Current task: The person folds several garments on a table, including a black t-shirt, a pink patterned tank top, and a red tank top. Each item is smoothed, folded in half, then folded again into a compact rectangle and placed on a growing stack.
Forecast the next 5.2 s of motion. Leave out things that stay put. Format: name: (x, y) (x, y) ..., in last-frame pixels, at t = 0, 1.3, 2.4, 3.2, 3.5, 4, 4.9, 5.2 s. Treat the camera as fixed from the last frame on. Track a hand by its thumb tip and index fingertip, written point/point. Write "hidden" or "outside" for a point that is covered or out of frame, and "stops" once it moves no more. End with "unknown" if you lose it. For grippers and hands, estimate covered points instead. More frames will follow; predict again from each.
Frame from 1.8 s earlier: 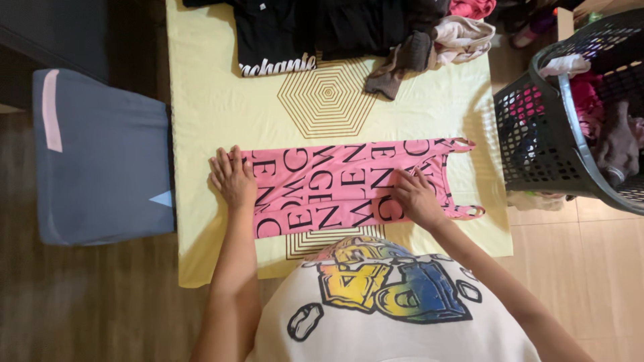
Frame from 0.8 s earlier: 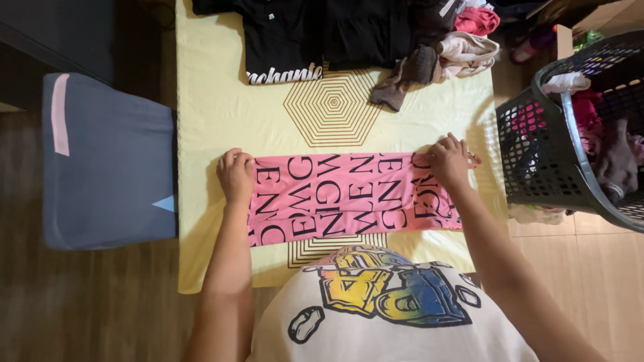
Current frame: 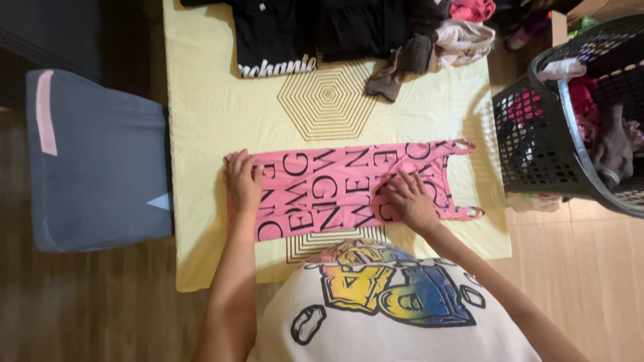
pink tank top with black letters: (339, 189) (333, 192) (379, 181) (372, 182) (375, 182) (348, 180) (391, 186) (391, 185)
left hand: (261, 164)/(255, 155) (231, 157)/(227, 161) (363, 197)/(363, 180) (305, 175)/(306, 179) (324, 183)/(314, 178) (302, 180)/(292, 167) (390, 205)/(395, 186) (369, 209)/(377, 184)
right hand: (396, 201)/(385, 186) (397, 205)/(395, 198) (378, 187)/(384, 193) (376, 189)/(378, 192) (381, 191)/(389, 189) (352, 209)/(345, 181) (423, 190)/(417, 193) (425, 186)/(429, 190)

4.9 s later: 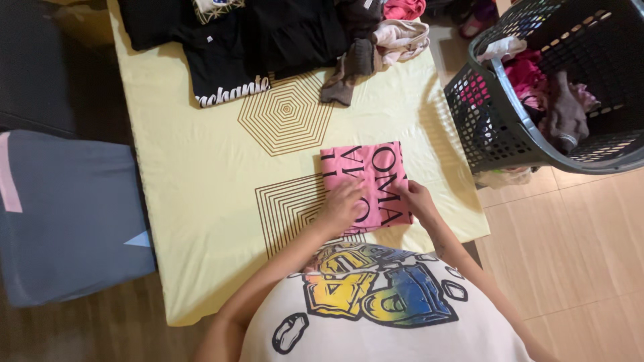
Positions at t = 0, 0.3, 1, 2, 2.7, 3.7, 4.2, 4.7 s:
pink tank top with black letters: (366, 185) (367, 184) (366, 186) (307, 146) (293, 153) (229, 51) stops
red tank top with black trim: (522, 74) (522, 74) (522, 74) (522, 74) (522, 74) (522, 74) (522, 74) (503, 86)
left hand: (366, 205)/(368, 185) (349, 211)/(353, 186) (342, 199)/(340, 177) (315, 175)/(318, 173) (287, 163)/(288, 160) (278, 146)/(283, 147) (297, 176)/(302, 172) (309, 190)/(313, 189)
right hand: (399, 184)/(395, 188) (402, 180)/(407, 182) (389, 157)/(394, 145) (368, 139)/(340, 150) (334, 176)/(327, 186) (345, 180)/(343, 182) (546, 86)/(540, 88) (511, 85)/(535, 68)

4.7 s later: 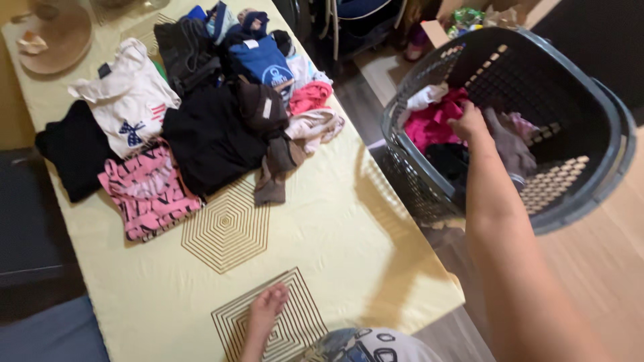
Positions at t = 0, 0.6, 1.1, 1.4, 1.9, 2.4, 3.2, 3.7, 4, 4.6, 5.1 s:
red tank top with black trim: (437, 122) (435, 127) (480, 81) (358, 204) (354, 219) (354, 215) (255, 287) (256, 293) (291, 295) (291, 297) (280, 313)
left hand: (278, 289)/(284, 283) (279, 291)/(287, 293) (299, 278)/(301, 278) (277, 278)/(273, 258) (265, 284)/(270, 277) (283, 262)/(283, 263) (117, 351)/(123, 342) (253, 301)/(259, 297) (293, 303)/(301, 297) (281, 285)/(289, 279) (233, 310)/(249, 297)
right hand: (444, 119)/(461, 96) (466, 86)/(467, 88) (619, 6)/(596, 2) (289, 264)/(274, 250) (339, 277)/(337, 253) (305, 267)/(310, 262) (349, 215)/(344, 214) (289, 257)/(271, 267) (316, 250)/(263, 269) (338, 273)/(280, 275) (312, 276)/(288, 258)

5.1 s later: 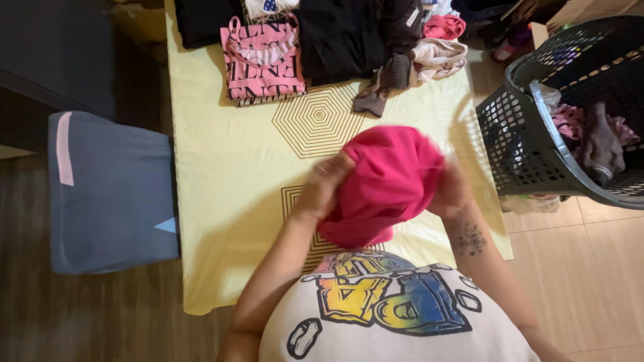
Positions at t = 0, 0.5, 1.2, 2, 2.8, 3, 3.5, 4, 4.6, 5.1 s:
red tank top with black trim: (382, 183) (341, 172) (350, 183) (351, 181) (350, 172) (347, 178) (317, 148) (329, 151) (316, 161) (305, 148)
left hand: (343, 164)/(356, 162) (238, 141)/(243, 139) (361, 144)/(368, 139) (249, 155)/(244, 147) (286, 155)/(277, 149) (369, 191)/(349, 165) (216, 113)/(210, 112) (221, 143)/(214, 140) (176, 142)/(168, 135) (185, 143)/(163, 121)
right hand: (445, 149)/(405, 141) (452, 150)/(445, 145) (364, 176)/(369, 152) (432, 146)/(399, 141) (426, 139)/(409, 140) (399, 149)/(364, 155) (387, 158)/(381, 139) (420, 133)/(430, 136) (393, 154)/(398, 154) (410, 143)/(401, 129)

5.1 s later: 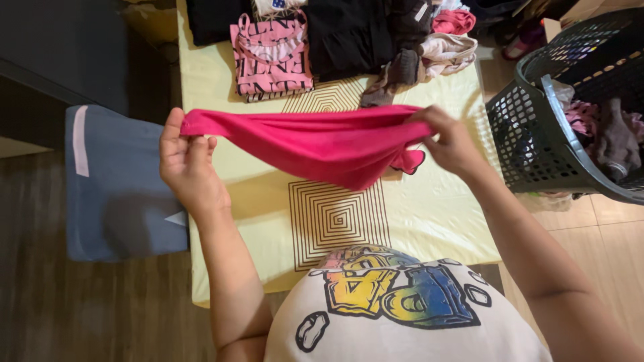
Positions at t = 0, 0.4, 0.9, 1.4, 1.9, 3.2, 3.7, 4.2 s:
red tank top with black trim: (317, 143) (336, 127) (350, 130) (365, 165) (356, 161) (400, 105) (402, 119) (416, 114)
left hand: (199, 135)/(178, 113) (125, 131)/(121, 121) (281, 105)/(295, 101) (308, 132)/(318, 134) (282, 131)/(276, 122) (156, 85)/(148, 61) (168, 110)/(177, 114) (257, 149)/(255, 138)
right hand: (422, 140)/(413, 126) (501, 98)/(493, 94) (463, 140)/(523, 7) (426, 125)/(418, 102) (436, 97)/(411, 106) unknown

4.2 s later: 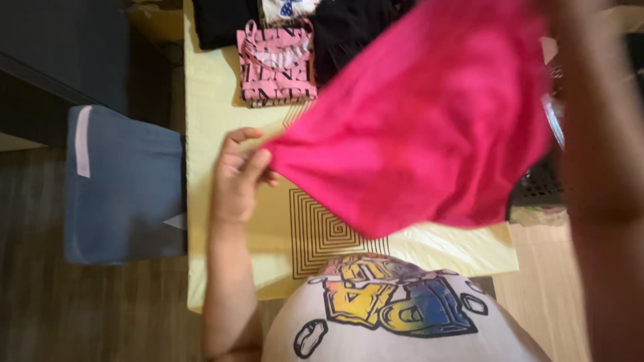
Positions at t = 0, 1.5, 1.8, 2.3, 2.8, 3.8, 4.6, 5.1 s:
red tank top with black trim: (423, 131) (288, 166) (324, 117) (348, 155) stops
left hand: (264, 154)/(264, 143) (87, 104)/(89, 97) (30, 124)/(46, 117) (244, 216)/(248, 214) (248, 223)/(252, 220) (265, 191)/(260, 175) (278, 197)/(268, 178) (278, 200)/(268, 182)

